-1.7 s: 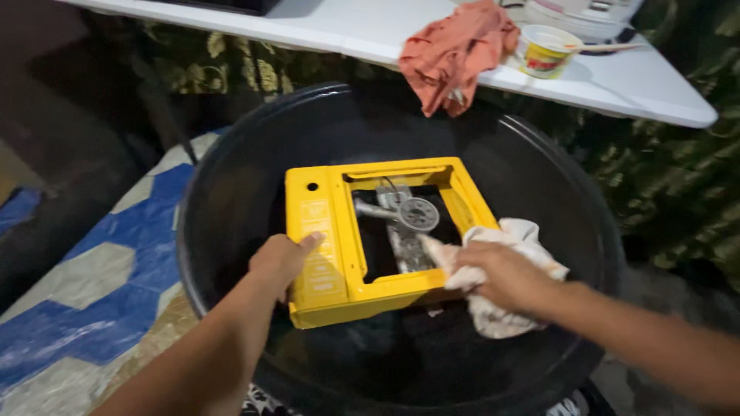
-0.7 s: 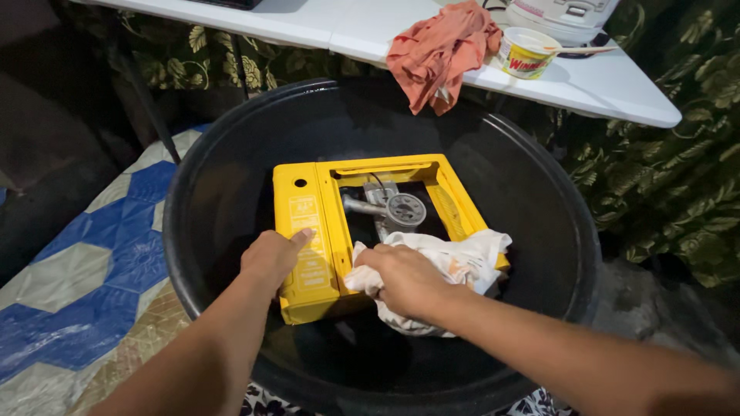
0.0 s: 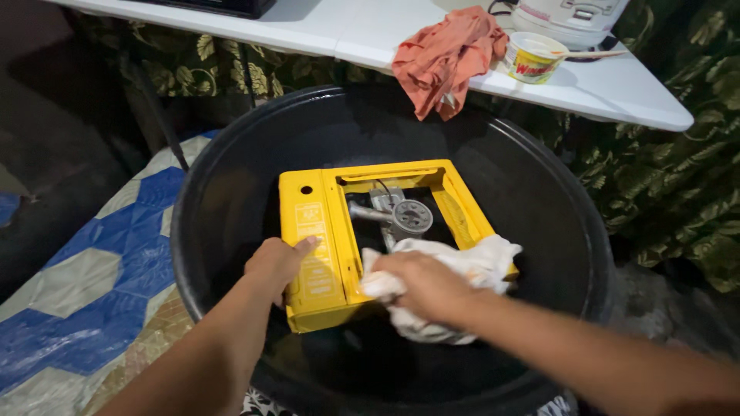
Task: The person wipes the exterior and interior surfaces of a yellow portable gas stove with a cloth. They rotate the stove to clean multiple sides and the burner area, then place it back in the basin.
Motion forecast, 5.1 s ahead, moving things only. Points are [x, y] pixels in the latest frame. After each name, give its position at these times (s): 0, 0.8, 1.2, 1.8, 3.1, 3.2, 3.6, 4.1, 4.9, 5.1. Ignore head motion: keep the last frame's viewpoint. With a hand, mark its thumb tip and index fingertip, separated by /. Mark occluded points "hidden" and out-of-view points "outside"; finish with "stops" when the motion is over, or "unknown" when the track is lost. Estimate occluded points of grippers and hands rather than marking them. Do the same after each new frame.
yellow portable gas stove: [383, 238] [380, 237] [379, 236] [376, 234] [376, 236] [380, 235] [383, 236] [380, 234] [424, 199] [408, 192]
white patterned cloth: [445, 285] [490, 289] [500, 279] [509, 287] [514, 293] [530, 288] [484, 299] [462, 296] [596, 209] [559, 164]
left hand: [315, 239]/[293, 264] [329, 230]/[304, 205] [404, 301]/[407, 268] [400, 300]/[408, 270] [401, 300]/[410, 269] [401, 300]/[409, 269] [400, 298]/[395, 276] [390, 301]/[394, 267] [441, 159]/[421, 170] [436, 125]/[418, 146]
right hand: [387, 301]/[374, 277] [447, 270]/[440, 252] [476, 251]/[467, 227] [486, 260]/[474, 239] [501, 268]/[484, 257] [520, 284]/[509, 276] [452, 287]/[450, 273] [427, 291]/[427, 283] [625, 145]/[631, 131] [551, 102]/[572, 76]

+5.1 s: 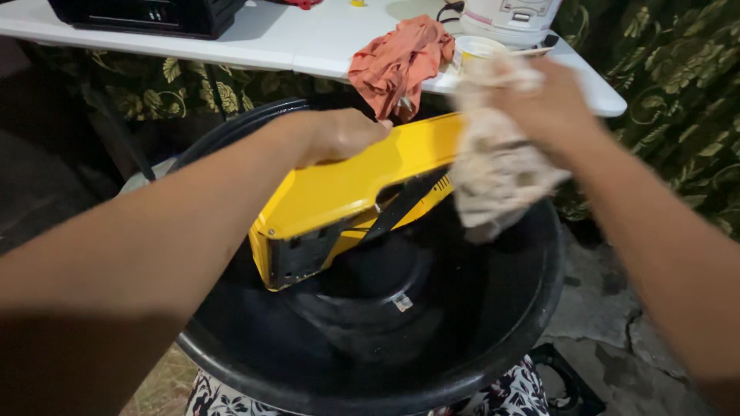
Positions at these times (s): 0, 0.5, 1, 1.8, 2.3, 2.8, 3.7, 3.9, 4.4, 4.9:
yellow portable gas stove: [370, 194] [343, 179] [340, 182] stops
white patterned cloth: [503, 156] [444, 145] [440, 161] [427, 164] [429, 165] [379, 193] [444, 170] [365, 201] [457, 156] [457, 159]
left hand: [387, 130]/[376, 151] [308, 211]/[271, 113] [294, 201]/[262, 132] [296, 199]/[267, 136] [292, 224]/[247, 131] [296, 214]/[245, 153] [295, 216]/[240, 156] [297, 212]/[240, 158] [296, 215]/[243, 159] [295, 217]/[246, 159]
right hand: [487, 101]/[504, 77] [407, 95]/[421, 92] [416, 104]/[428, 98] [388, 107]/[394, 91] [415, 99]/[430, 93] [353, 127]/[352, 98] [429, 97]/[444, 92] [308, 128]/[320, 117] [439, 88]/[456, 83] [442, 90]/[466, 79]

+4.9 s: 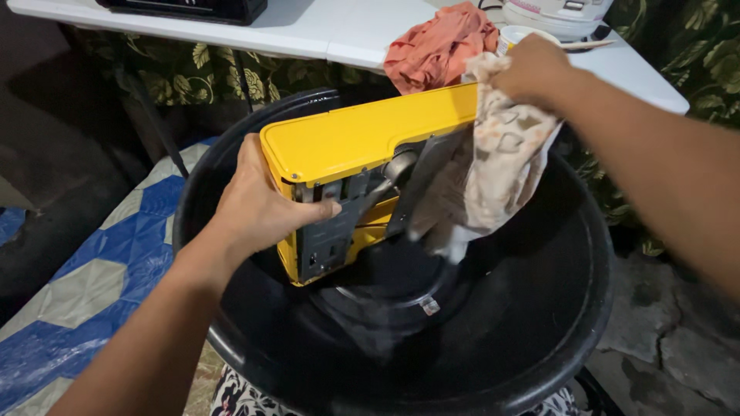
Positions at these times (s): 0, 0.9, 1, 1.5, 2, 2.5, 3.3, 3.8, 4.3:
yellow portable gas stove: [377, 172] [378, 173] [383, 167] [381, 173] [380, 168] [389, 169] [392, 172] [377, 176] [377, 173]
white patterned cloth: [497, 156] [412, 196] [359, 222] [468, 161] [360, 208] [359, 224] [346, 222] [492, 156] [475, 166]
left hand: [334, 209]/[286, 146] [336, 201]/[284, 139] [335, 199]/[280, 148] [338, 203]/[289, 144] [340, 192]/[279, 143] [307, 141]/[326, 130] [285, 123]/[316, 121] [337, 201]/[285, 143] [337, 204]/[287, 144]
right hand: [488, 82]/[514, 71] [364, 116]/[378, 105] [319, 136]/[333, 119] [420, 97]/[425, 86] [290, 129]/[296, 107] [291, 162]/[292, 150] [292, 146]/[283, 138] [446, 73]/[477, 88] [461, 84]/[480, 80]

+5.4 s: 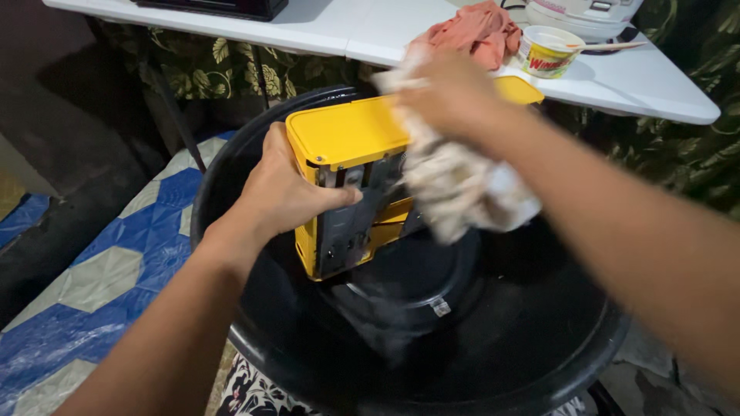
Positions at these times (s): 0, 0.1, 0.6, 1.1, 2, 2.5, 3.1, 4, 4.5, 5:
yellow portable gas stove: [391, 171] [395, 167] [388, 173] [387, 169] [374, 169] [372, 172] [372, 174] [372, 175] [374, 174] [392, 171]
white patterned cloth: [460, 173] [412, 192] [473, 168] [373, 207] [367, 202] [375, 205] [366, 205] [370, 178] [364, 180] [370, 214]
left hand: [356, 196]/[309, 136] [353, 196]/[302, 143] [353, 198]/[303, 136] [353, 192]/[293, 116] [337, 178]/[282, 138] [340, 185]/[283, 138] [342, 175]/[283, 137] [334, 180]/[281, 136] [348, 183]/[315, 108] [348, 176]/[313, 107]
right hand: [399, 99]/[420, 87] [348, 120]/[362, 112] [422, 102]/[421, 83] [311, 138]/[303, 119] [297, 138]/[304, 116] [319, 135]/[330, 117] [298, 132]/[304, 115] [314, 102]/[343, 96] [295, 127]/[293, 103] [309, 143]/[292, 132]

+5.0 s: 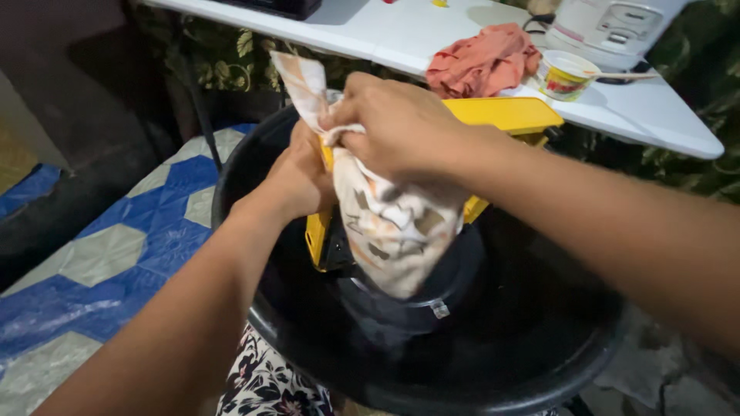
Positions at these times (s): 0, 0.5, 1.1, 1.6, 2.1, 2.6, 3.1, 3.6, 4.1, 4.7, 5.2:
yellow portable gas stove: [414, 171] [422, 166] [420, 165] [414, 169] [423, 166] [418, 165] [417, 172] [414, 171] [417, 165] [428, 163] [428, 161]
white patterned cloth: [391, 208] [411, 213] [395, 196] [482, 186] [396, 203] [531, 176] [538, 179] [457, 213] [431, 204] [414, 245] [412, 242]
left hand: [372, 171]/[346, 103] [360, 185]/[338, 112] [332, 109]/[359, 113] [368, 187]/[328, 122] [362, 189]/[327, 131] [372, 190]/[335, 125] [372, 197]/[331, 137] [373, 194]/[332, 137] [374, 189]/[333, 121] [375, 185]/[336, 120] [384, 178]/[335, 119]
right hand: [342, 135]/[326, 123] [369, 139]/[345, 134] [353, 113]/[330, 119] [486, 109]/[465, 98] [354, 119]/[347, 113] [539, 113]/[523, 103] [554, 117]/[534, 110] [477, 136]/[457, 124] [446, 142]/[428, 127] [423, 209]/[428, 205] [399, 214]/[420, 206]

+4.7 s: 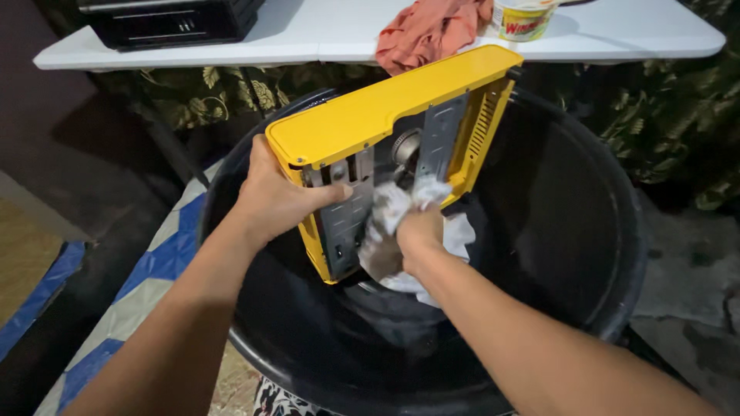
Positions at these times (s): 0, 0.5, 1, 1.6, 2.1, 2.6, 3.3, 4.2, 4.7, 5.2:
yellow portable gas stove: [391, 156] [392, 153] [394, 157] [390, 154] [391, 156] [390, 155] [395, 150] [455, 193] [451, 208] [440, 228]
white patterned cloth: [410, 237] [403, 237] [379, 255] [359, 271] [428, 226] [450, 201] [459, 194] [553, 233] [687, 186] [583, 279]
left hand: [342, 194]/[287, 139] [350, 184]/[287, 138] [348, 167]/[300, 138] [346, 162]/[315, 135] [343, 165]/[322, 129] [348, 168]/[316, 123] [348, 166]/[298, 122] [373, 266]/[339, 200] [365, 271]/[354, 208] [356, 312]/[384, 240]
right hand: [410, 199]/[416, 193] [381, 213]/[402, 198] [342, 241]/[354, 225] [332, 249]/[341, 241] [466, 173]/[503, 160] [468, 128]/[490, 99] [512, 106]/[520, 97] [578, 141]/[563, 164] [646, 174]/[663, 156] [508, 270]/[471, 202]

